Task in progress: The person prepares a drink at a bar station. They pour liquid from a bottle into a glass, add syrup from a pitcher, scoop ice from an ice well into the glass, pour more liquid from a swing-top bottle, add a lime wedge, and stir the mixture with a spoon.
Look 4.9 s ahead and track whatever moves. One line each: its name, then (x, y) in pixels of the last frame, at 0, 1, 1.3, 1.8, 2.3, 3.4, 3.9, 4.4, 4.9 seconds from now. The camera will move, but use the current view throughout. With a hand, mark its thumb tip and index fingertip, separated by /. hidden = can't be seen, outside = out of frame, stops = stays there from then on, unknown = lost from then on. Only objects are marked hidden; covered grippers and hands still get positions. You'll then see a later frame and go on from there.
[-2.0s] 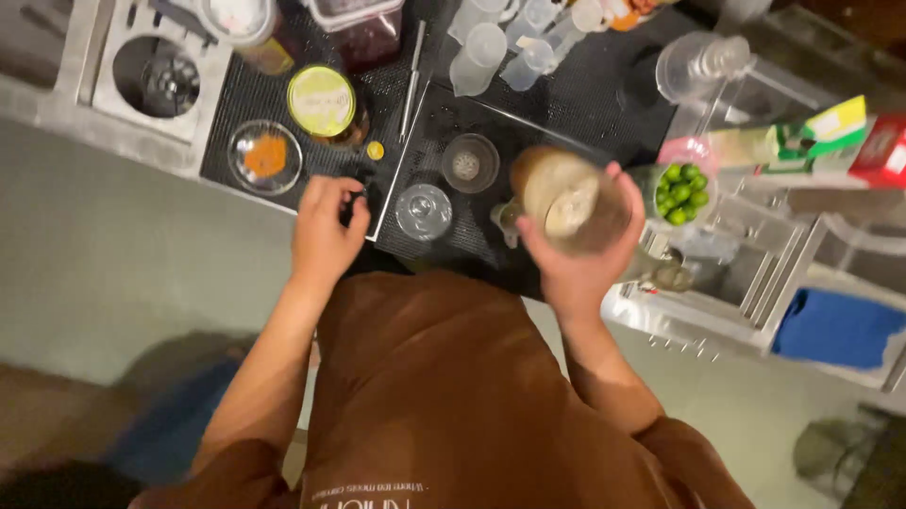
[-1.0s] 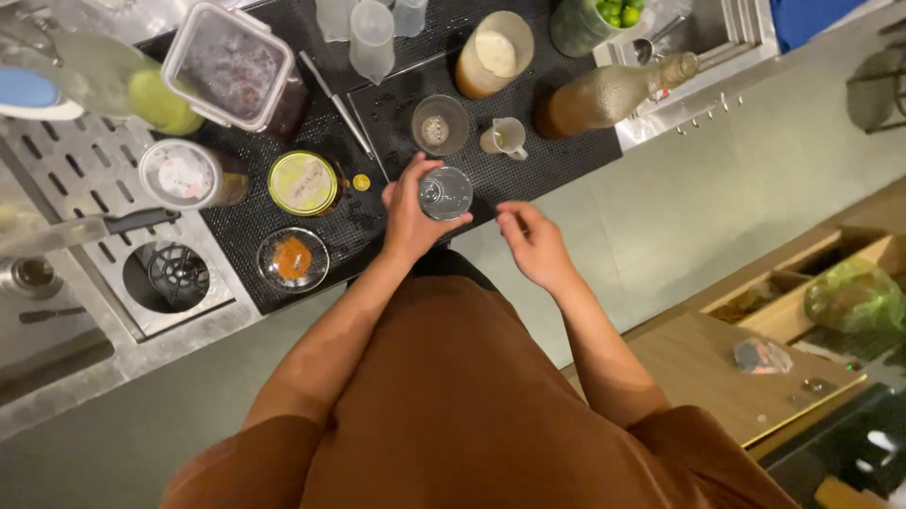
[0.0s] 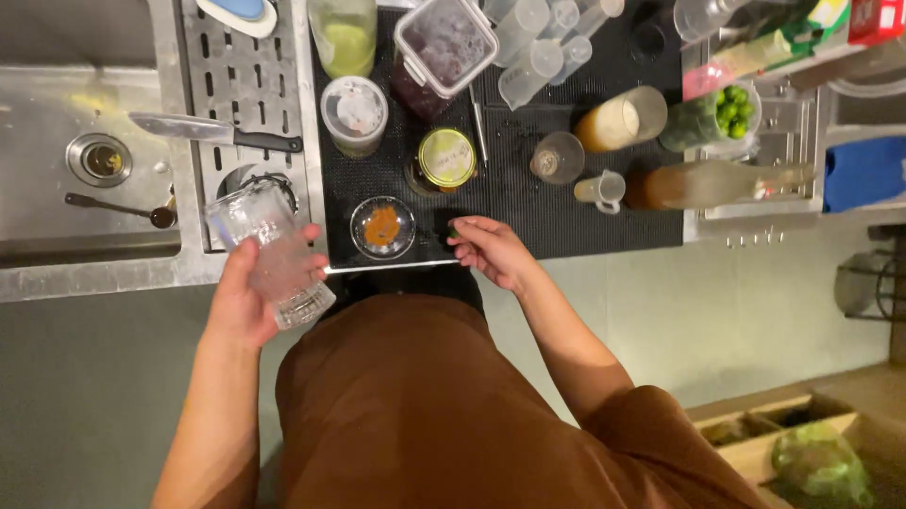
ribbed clear drinking glass: (269, 254) (338, 260) (333, 267) (314, 319) (307, 313) (314, 286) (289, 275) (298, 274) (301, 272)
small lime half: (453, 230) (364, 287) (343, 293) (322, 287) (301, 281) (334, 248) (357, 251) (330, 299) (312, 299)
left hand: (238, 238)/(281, 217) (368, 302)/(329, 219) (352, 302)/(316, 225) (316, 372)/(322, 280) (311, 369)/(310, 276) (335, 325)/(303, 248) (306, 295)/(259, 238) (327, 325)/(288, 236) (335, 317)/(292, 236)
right hand: (463, 224)/(454, 224) (372, 298)/(367, 272) (355, 305)/(346, 281) (313, 315)/(277, 308) (323, 290)/(306, 267) (347, 255)/(339, 230) (372, 253)/(357, 233) (349, 303)/(330, 281) (327, 306)/(319, 286)

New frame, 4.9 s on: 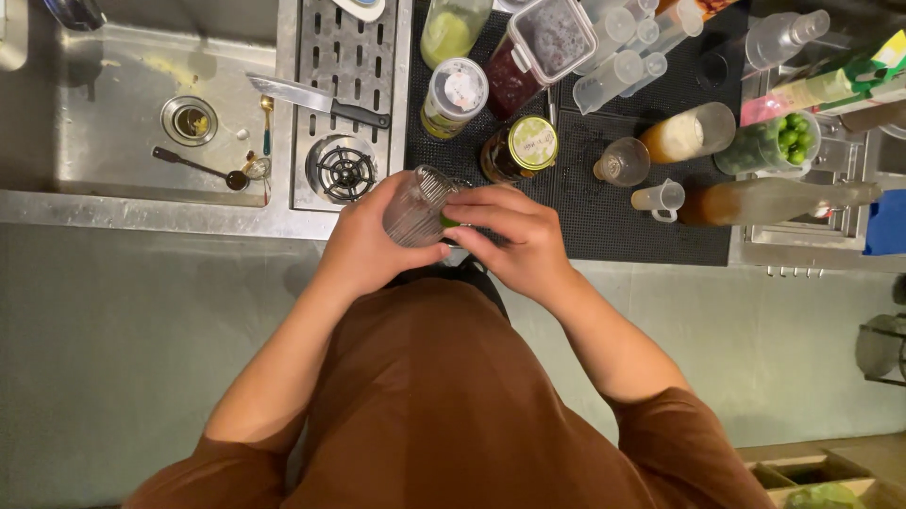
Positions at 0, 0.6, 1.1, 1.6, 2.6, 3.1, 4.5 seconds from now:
ribbed clear drinking glass: (422, 208) (453, 227) (459, 244) (455, 240) (466, 225) (476, 202) (453, 200)
small lime half: (450, 219) (482, 216) hidden hidden hidden hidden (475, 201)
left hand: (448, 251)/(415, 176) (458, 268)/(452, 184) (464, 291)/(469, 208) (459, 285)/(463, 200) (463, 259)/(475, 185) (475, 236)/(481, 165) (473, 245)/(459, 171)
right hand: (452, 234)/(451, 212) (487, 230)/(484, 210) (482, 237)/(468, 219) (490, 220)/(481, 196) (502, 208)/(491, 191) (512, 211)/(503, 195) (477, 212)/(475, 184)

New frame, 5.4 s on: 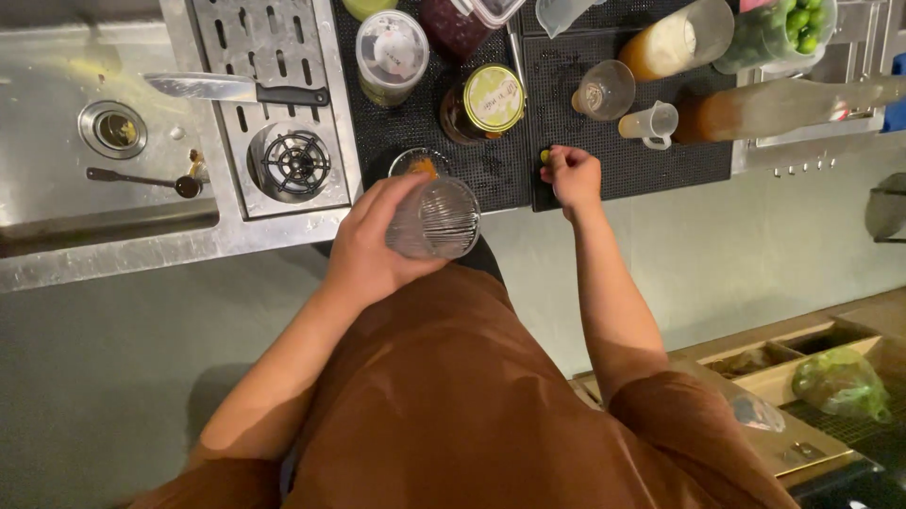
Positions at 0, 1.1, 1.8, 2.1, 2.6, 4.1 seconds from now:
ribbed clear drinking glass: (433, 218) (461, 193) (417, 189) (423, 193) (438, 190) (427, 190)
left hand: (448, 254)/(425, 176) (405, 216)/(394, 200) (403, 199)/(385, 174) (414, 212)/(388, 167) (424, 214)/(391, 169) (414, 205)/(406, 172)
right hand: (554, 149)/(548, 150) (462, 214)/(487, 165) (433, 215)/(399, 168) (440, 223)/(419, 178) (441, 216)/(442, 179) (469, 201)/(417, 183)

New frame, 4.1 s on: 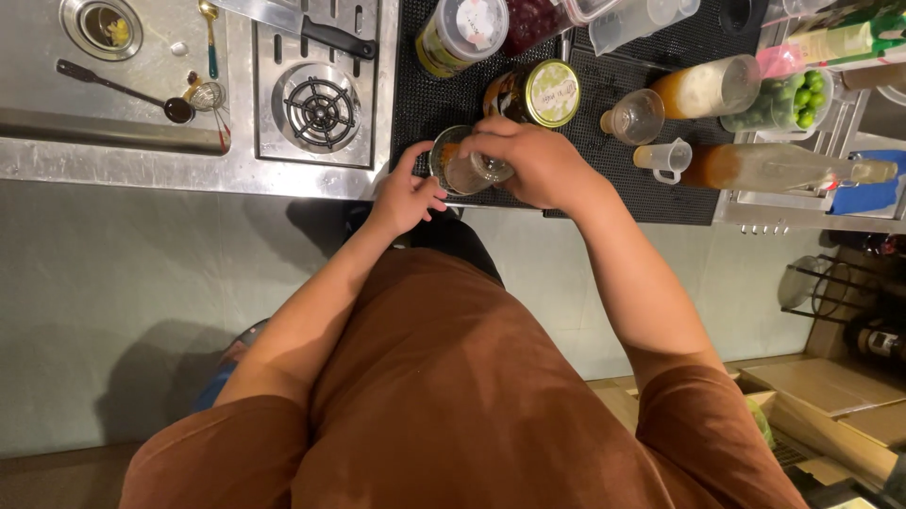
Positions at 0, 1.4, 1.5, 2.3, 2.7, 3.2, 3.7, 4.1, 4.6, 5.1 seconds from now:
ribbed clear drinking glass: (471, 163) (489, 171) (488, 172) (499, 162) (499, 164) (493, 161) (485, 170) (479, 164) (469, 162) (480, 170)
right hand: (508, 184)/(466, 153) (516, 211)/(513, 182) (520, 217)/(509, 188) (515, 174)/(535, 138) (517, 162)/(530, 146) (496, 180)/(526, 135) (503, 204)/(506, 168) (492, 195)/(485, 141) (493, 194)/(452, 138) (497, 196)/(485, 151)

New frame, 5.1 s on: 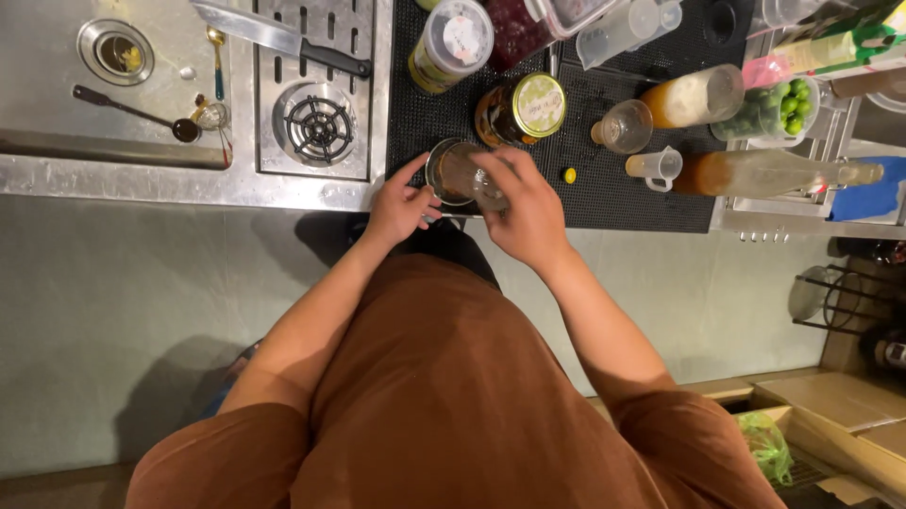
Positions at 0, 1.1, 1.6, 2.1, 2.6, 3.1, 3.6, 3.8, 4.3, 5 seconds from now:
translucent plastic shaker cup: (691, 98) (691, 98) (691, 98) (691, 98) (758, 75) (672, 101) (428, 22) outside outside outside
ribbed clear drinking glass: (470, 175) (563, 208) (557, 191) (554, 180) (562, 203) (399, 137) (318, 98) (309, 96) (302, 87) (321, 94)
left hand: (431, 188)/(427, 154) (556, 252)/(556, 163) (575, 217)/(555, 168) (568, 197)/(546, 155) (589, 229)/(549, 177) (436, 177)/(371, 107) (347, 146)/(281, 61) (341, 145)/(273, 54) (338, 138)/(266, 50) (351, 142)/(282, 55)
right hand: (487, 201)/(473, 156) (570, 210)/(529, 190) (579, 192)/(586, 196) (694, 120)/(786, 110) (724, 86)/(797, 61) (635, 139)/(729, 44) (394, 88)/outside (367, 75)/outside (348, 55)/outside (351, 55)/outside

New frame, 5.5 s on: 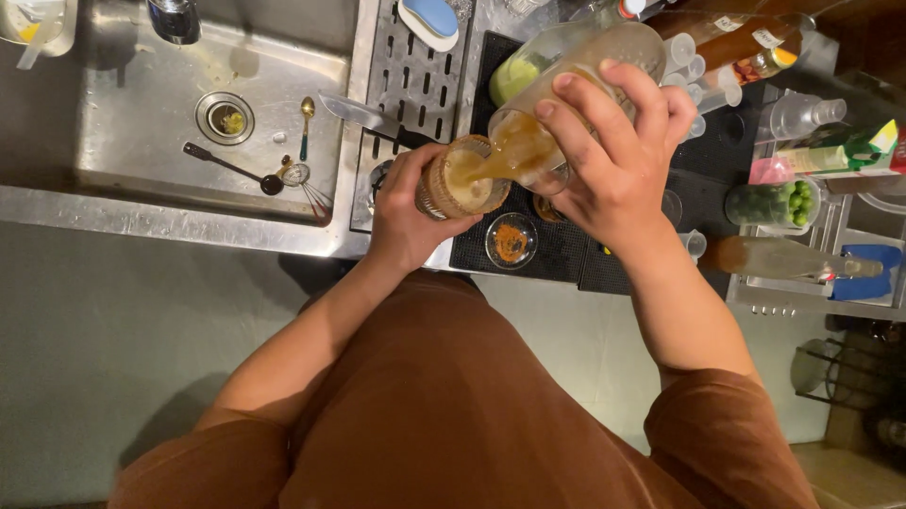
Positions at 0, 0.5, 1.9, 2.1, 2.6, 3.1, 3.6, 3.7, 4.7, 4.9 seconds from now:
translucent plastic shaker cup: (575, 106) (581, 103) (587, 108) (587, 107) (589, 103) (584, 102) (580, 89) (579, 87) (435, 48) (435, 48)
ribbed clear drinking glass: (463, 180) (468, 179) (469, 184) (469, 185) (471, 184) (468, 184) (465, 175) (465, 174) (361, 271) (434, 273)
left hand: (476, 215)/(444, 151) (481, 215)/(449, 149) (481, 219)/(451, 156) (482, 219)/(452, 156) (481, 220)/(451, 155) (479, 217)/(449, 154) (476, 211)/(445, 145) (476, 210)/(444, 145) (404, 291)/(355, 235) (465, 297)/(431, 233)
right hand: (518, 167)/(547, 101) (520, 168)/(550, 108) (535, 167)/(550, 120) (545, 160)/(551, 122) (544, 163)/(549, 124) (543, 157)/(543, 122) (540, 139)/(531, 121) (537, 139)/(528, 122) (406, 92)/(461, 36) (570, 210)/(575, 209)

